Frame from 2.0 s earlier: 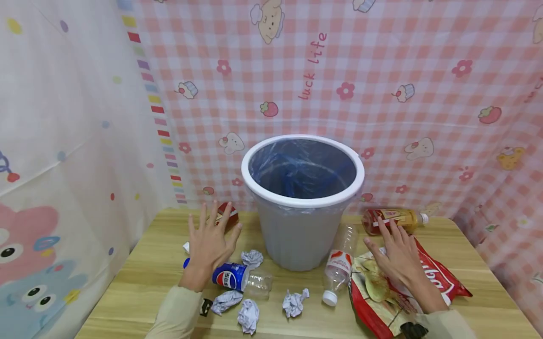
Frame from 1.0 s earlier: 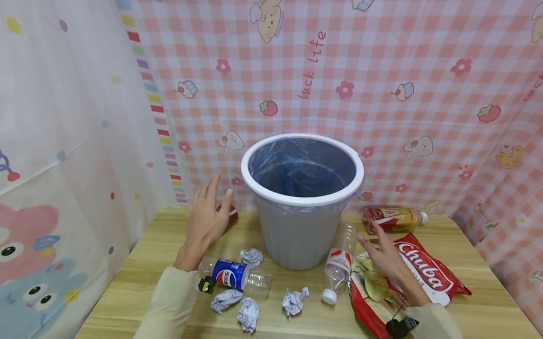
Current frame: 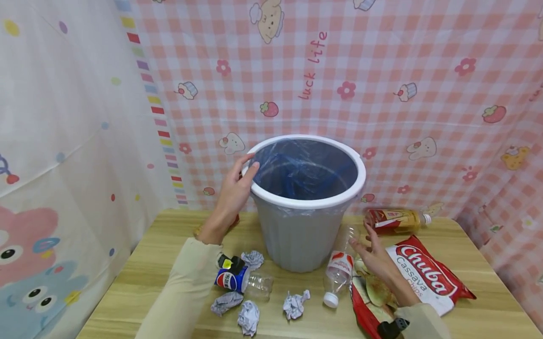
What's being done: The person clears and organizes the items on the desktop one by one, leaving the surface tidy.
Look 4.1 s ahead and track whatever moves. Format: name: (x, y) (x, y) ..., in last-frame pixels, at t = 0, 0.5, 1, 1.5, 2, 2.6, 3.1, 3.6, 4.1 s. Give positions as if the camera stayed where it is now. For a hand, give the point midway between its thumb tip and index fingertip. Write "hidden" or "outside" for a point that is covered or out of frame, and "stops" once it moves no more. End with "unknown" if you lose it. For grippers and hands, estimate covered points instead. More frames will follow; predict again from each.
clear plastic bottle with red and white label: (341, 264) (341, 264) (341, 264) (341, 264) (341, 262) (345, 258) (353, 253) (360, 248) (371, 236)
right hand: (353, 228) (349, 231) (347, 230) (344, 231) (343, 231) (348, 227) (356, 220) (364, 214) (375, 202)

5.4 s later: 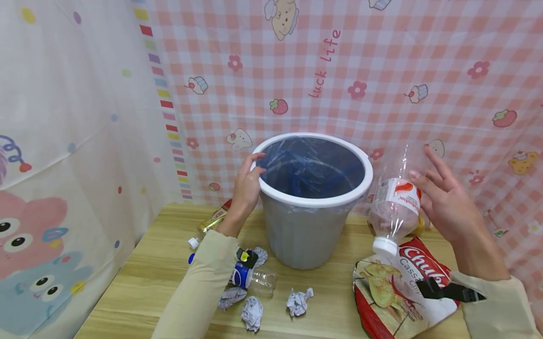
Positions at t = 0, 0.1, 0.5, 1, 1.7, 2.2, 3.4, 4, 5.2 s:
clear plastic bottle with red and white label: (402, 195) (402, 191) (397, 179) (382, 160) (353, 146) (335, 148) (320, 166) (321, 170) (320, 175)
right hand: (411, 161) (412, 158) (408, 145) (395, 127) (367, 116) (350, 117) (325, 133) (320, 138) (324, 144)

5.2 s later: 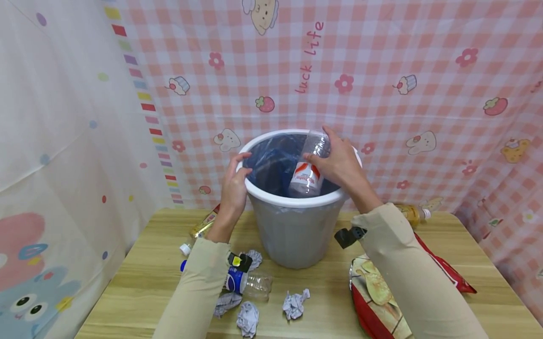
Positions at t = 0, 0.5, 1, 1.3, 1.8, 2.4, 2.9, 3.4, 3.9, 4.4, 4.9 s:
clear plastic bottle with red and white label: (307, 174) (301, 184) (292, 186) stops
right hand: (312, 141) (313, 141) (316, 139) (320, 134) (328, 144) (351, 164) (364, 190) (376, 221) (402, 254) (410, 295) (416, 299)

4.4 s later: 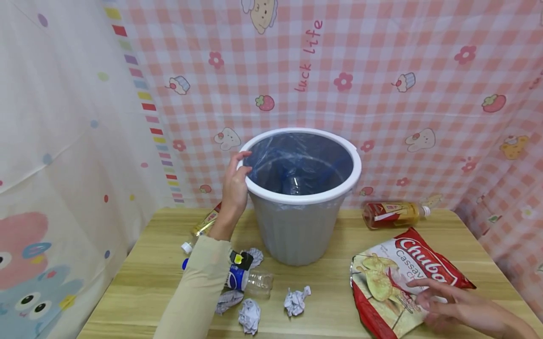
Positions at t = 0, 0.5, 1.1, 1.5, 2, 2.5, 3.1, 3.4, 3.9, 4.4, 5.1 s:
red and white Chuba cassava chips bag: (402, 280) (402, 280) (399, 271) (398, 266) (398, 264) (399, 263) (398, 263) (398, 264) (402, 267) (403, 269) (397, 269)
right hand: (410, 291) (416, 295) (412, 281) (408, 274) (411, 266) (398, 261) (401, 260) (402, 260) (417, 252) (411, 244) (403, 233)

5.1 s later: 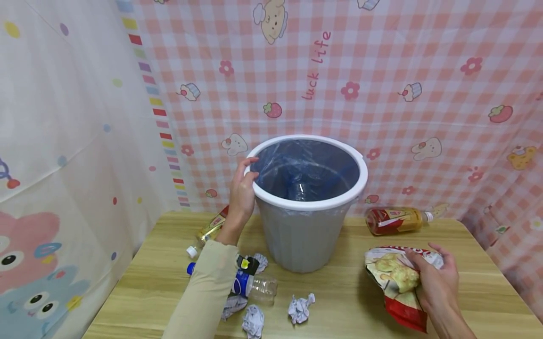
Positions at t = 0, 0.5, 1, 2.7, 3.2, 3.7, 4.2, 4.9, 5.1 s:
red and white Chuba cassava chips bag: (403, 277) (396, 274) (394, 266) (411, 236) (419, 222) (426, 202) (426, 189) (413, 173) (405, 169)
right hand: (409, 241) (403, 234) (402, 224) (432, 196) (442, 181) (456, 160) (455, 142) (437, 121) (431, 117)

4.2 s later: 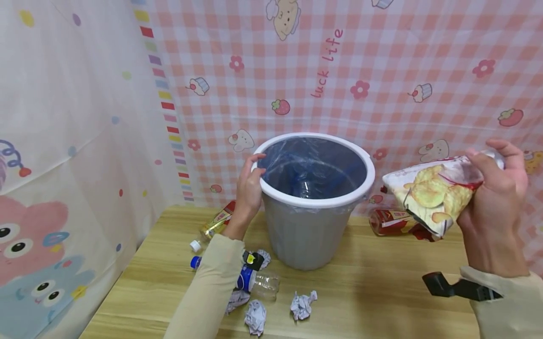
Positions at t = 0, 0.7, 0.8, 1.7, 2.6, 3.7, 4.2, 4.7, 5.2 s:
red and white Chuba cassava chips bag: (435, 190) (423, 173) (416, 170) (386, 161) (333, 161) (327, 171) (323, 176) (321, 180) (315, 183)
right hand: (466, 144) (450, 122) (444, 118) (411, 104) (349, 110) (333, 135) (328, 141) (321, 147) (311, 157)

